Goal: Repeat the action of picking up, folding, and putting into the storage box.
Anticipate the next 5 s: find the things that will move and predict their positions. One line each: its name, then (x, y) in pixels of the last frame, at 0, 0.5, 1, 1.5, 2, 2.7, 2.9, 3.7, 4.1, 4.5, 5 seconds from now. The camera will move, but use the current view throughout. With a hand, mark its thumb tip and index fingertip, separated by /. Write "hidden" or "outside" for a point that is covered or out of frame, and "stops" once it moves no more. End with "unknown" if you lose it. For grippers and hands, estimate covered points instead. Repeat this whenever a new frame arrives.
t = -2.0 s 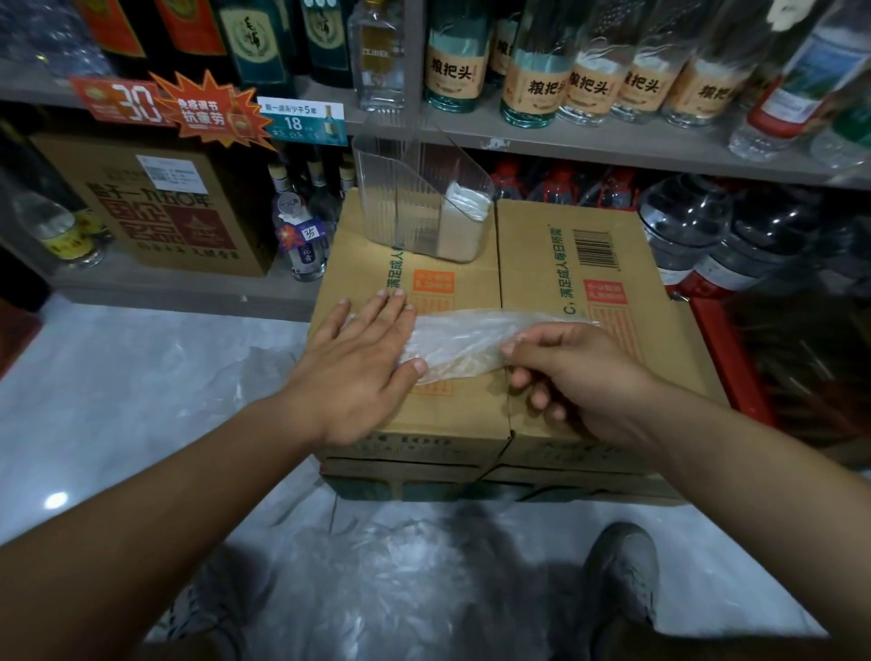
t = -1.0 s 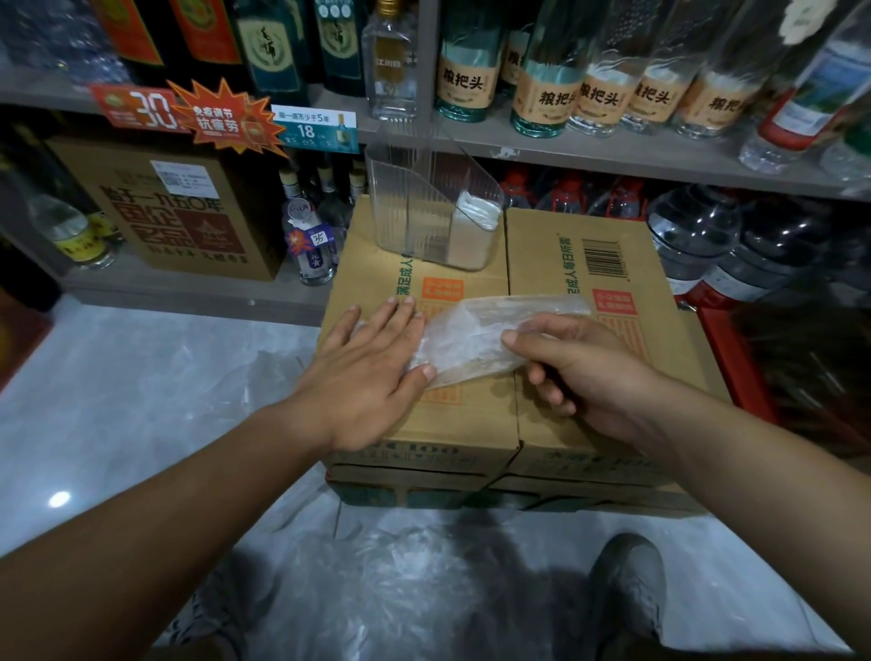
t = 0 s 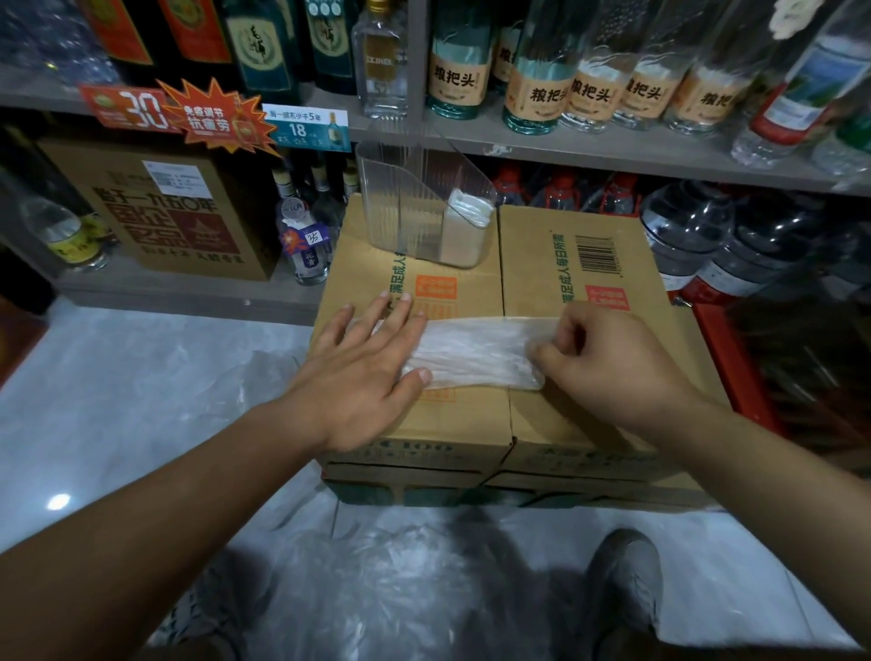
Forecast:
thin translucent plastic bag: (476, 352) (455, 361) (452, 357) (446, 342) (448, 345) (447, 347) (456, 348) (431, 378) (435, 378) (456, 347) (457, 348)
left hand: (425, 362)/(421, 301) (427, 376)/(426, 304) (423, 404)/(408, 369) (380, 326)/(370, 336) (378, 317)/(362, 309) (424, 380)/(416, 309) (424, 379)/(411, 307) (367, 446)/(372, 409) (372, 418)/(381, 413) (424, 437)/(423, 341) (451, 411)/(440, 371)
right hand: (531, 343)/(556, 353) (467, 410)/(465, 334) (484, 383)/(485, 385) (503, 322)/(509, 336) (506, 329)/(521, 345) (433, 401)/(439, 328) (462, 395)/(474, 321) (424, 429)/(434, 387) (423, 437)/(423, 409) (460, 369)/(465, 379) (475, 299)/(471, 310)

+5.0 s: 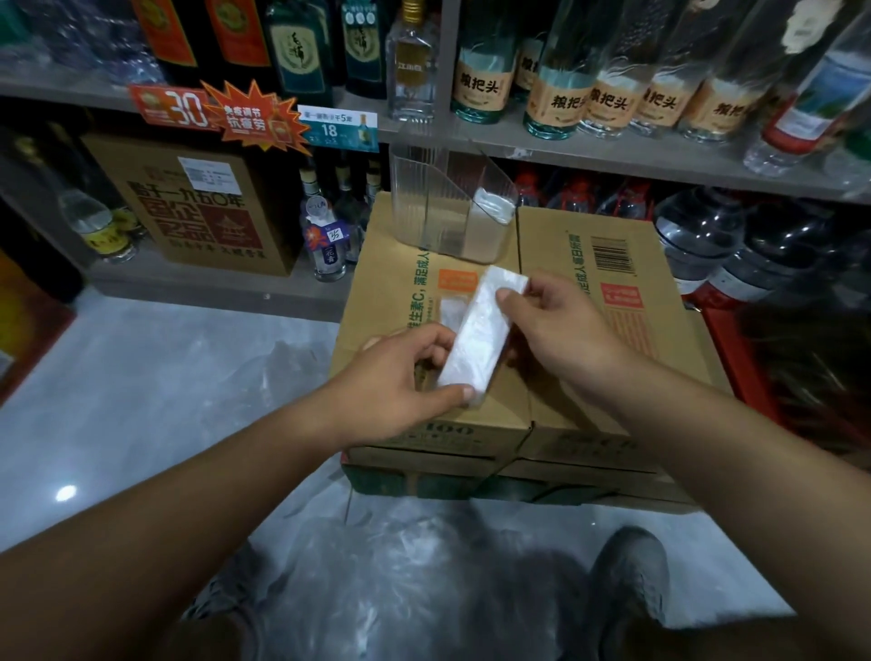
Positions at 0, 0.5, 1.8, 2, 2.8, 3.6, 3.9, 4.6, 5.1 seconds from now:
thin translucent plastic bag: (482, 335) (454, 351) (451, 351) (452, 347) (455, 346) (455, 355) (450, 352) (445, 354) (439, 399)
left hand: (477, 392)/(465, 357) (456, 391)/(451, 332) (417, 405)/(434, 380) (419, 402)/(436, 375) (430, 407)/(442, 387) (432, 396)/(437, 392) (445, 392)/(434, 357) (434, 356)/(428, 338) (422, 425)/(432, 390)
right hand: (499, 290)/(494, 301) (459, 318)/(457, 296) (444, 433)/(451, 396) (443, 430)/(447, 395) (457, 405)/(459, 400) (456, 418)/(461, 395) (466, 376)/(468, 383) (459, 336)/(451, 331) (453, 379)/(438, 375)

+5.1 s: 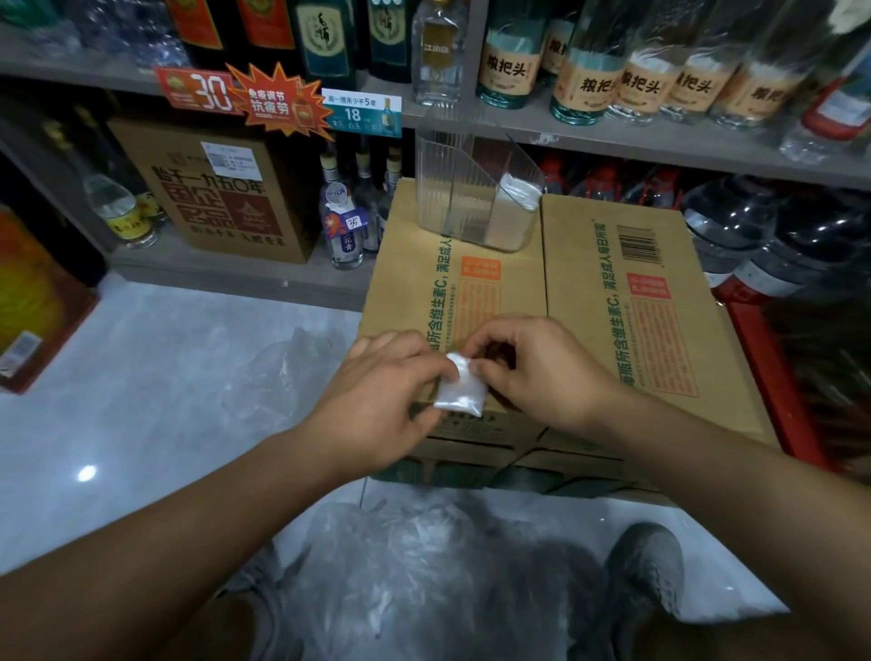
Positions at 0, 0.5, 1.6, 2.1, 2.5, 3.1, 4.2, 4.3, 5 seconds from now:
thin translucent plastic bag: (461, 386) (483, 361) (519, 176) (520, 186) (521, 183) (518, 190) hidden hidden hidden
left hand: (444, 411)/(454, 376) (475, 375)/(470, 370) (474, 166)/(417, 131) (483, 172)/(437, 143) (476, 179)/(443, 151) (475, 182)/(441, 154) (419, 562)/(405, 537) (423, 559)/(409, 523) (395, 511)/(411, 522)
right hand: (475, 365)/(461, 361) (486, 364)/(485, 362) (520, 178)/(520, 175) (528, 184)/(526, 186) (517, 207)/(509, 196) (495, 230)/(504, 193) (465, 568)/(472, 546) (457, 577)/(468, 540) (486, 523)/(491, 526)

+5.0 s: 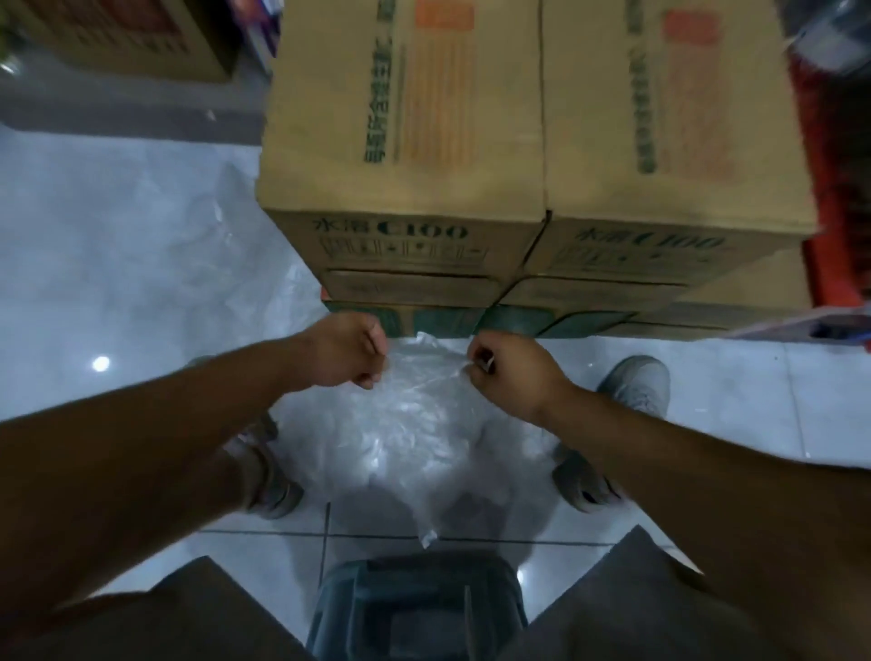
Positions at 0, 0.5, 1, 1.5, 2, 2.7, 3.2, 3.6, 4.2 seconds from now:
thin translucent plastic bag: (425, 375) (472, 228) (513, 108) (459, 19) (509, 36) outside outside (433, 37) (432, 50)
left hand: (370, 362)/(384, 369) (412, 232)/(392, 192) (476, 69)/outside outside outside outside outside/(325, 12) (307, 42)/(295, 66) (337, 88)/(313, 89)
right hand: (469, 366)/(475, 368) (530, 168)/(550, 174) outside outside outside (561, 3)/outside (491, 162)/(496, 162) (604, 168)/(605, 153) (615, 144)/(625, 130)

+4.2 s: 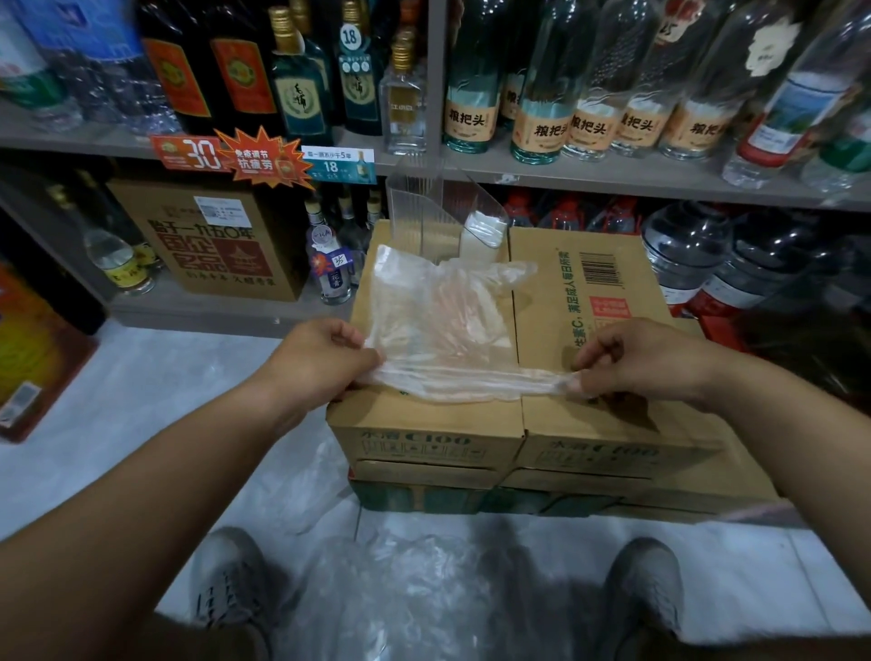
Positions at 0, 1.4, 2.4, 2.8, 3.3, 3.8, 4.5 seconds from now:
thin translucent plastic bag: (446, 330) (458, 344) (460, 361) (469, 358) (459, 344) (460, 339) (454, 348)
left hand: (387, 350)/(371, 347) (376, 281)/(381, 285) (373, 290)/(381, 295) (382, 293)/(383, 293) (385, 351)/(368, 378) (366, 352)/(361, 373) (428, 322)/(421, 276)
right hand: (566, 388)/(573, 376) (557, 274)/(554, 270) (581, 322)/(575, 304) (588, 307)/(585, 309) (579, 369)/(593, 379) (590, 384)/(602, 386) (479, 318)/(492, 288)

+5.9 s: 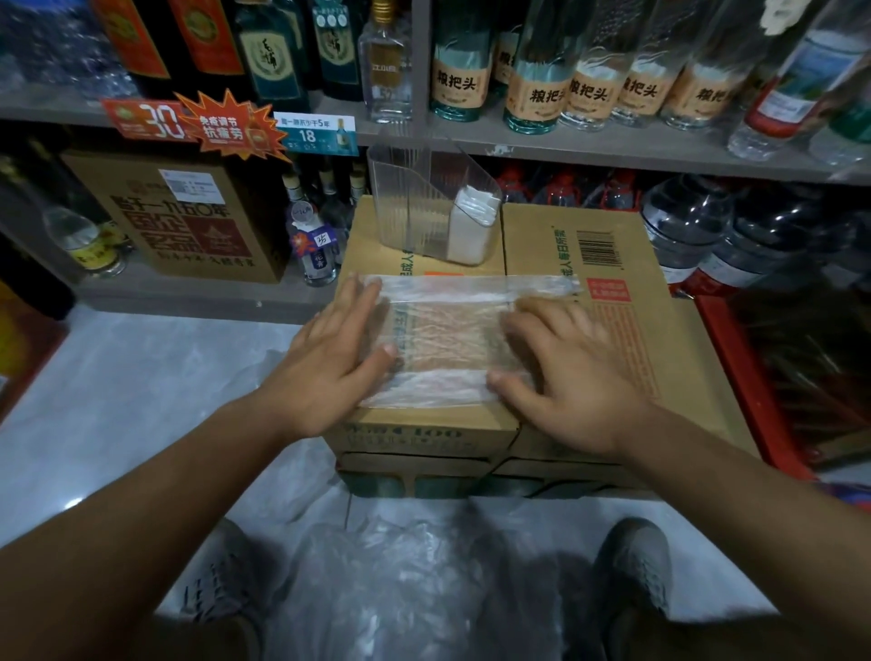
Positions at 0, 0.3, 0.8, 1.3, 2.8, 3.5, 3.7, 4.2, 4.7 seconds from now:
thin translucent plastic bag: (449, 338) (445, 341) (431, 336) (430, 329) (438, 340) (447, 344) (444, 344) (436, 329) (432, 326)
left hand: (392, 345)/(380, 279) (406, 378)/(399, 361) (395, 400)/(399, 396) (408, 400)/(404, 365) (387, 321)/(383, 277) (410, 354)/(412, 297) (407, 346)/(407, 284) (394, 337)/(386, 340) (354, 310)/(355, 291)
right hand: (491, 368)/(495, 317) (453, 407)/(449, 398) (453, 394)/(457, 388) (462, 380)/(458, 377) (459, 311)/(449, 309) (463, 387)/(465, 326) (469, 381)/(469, 369) (469, 343)/(474, 338) (492, 310)/(490, 318)

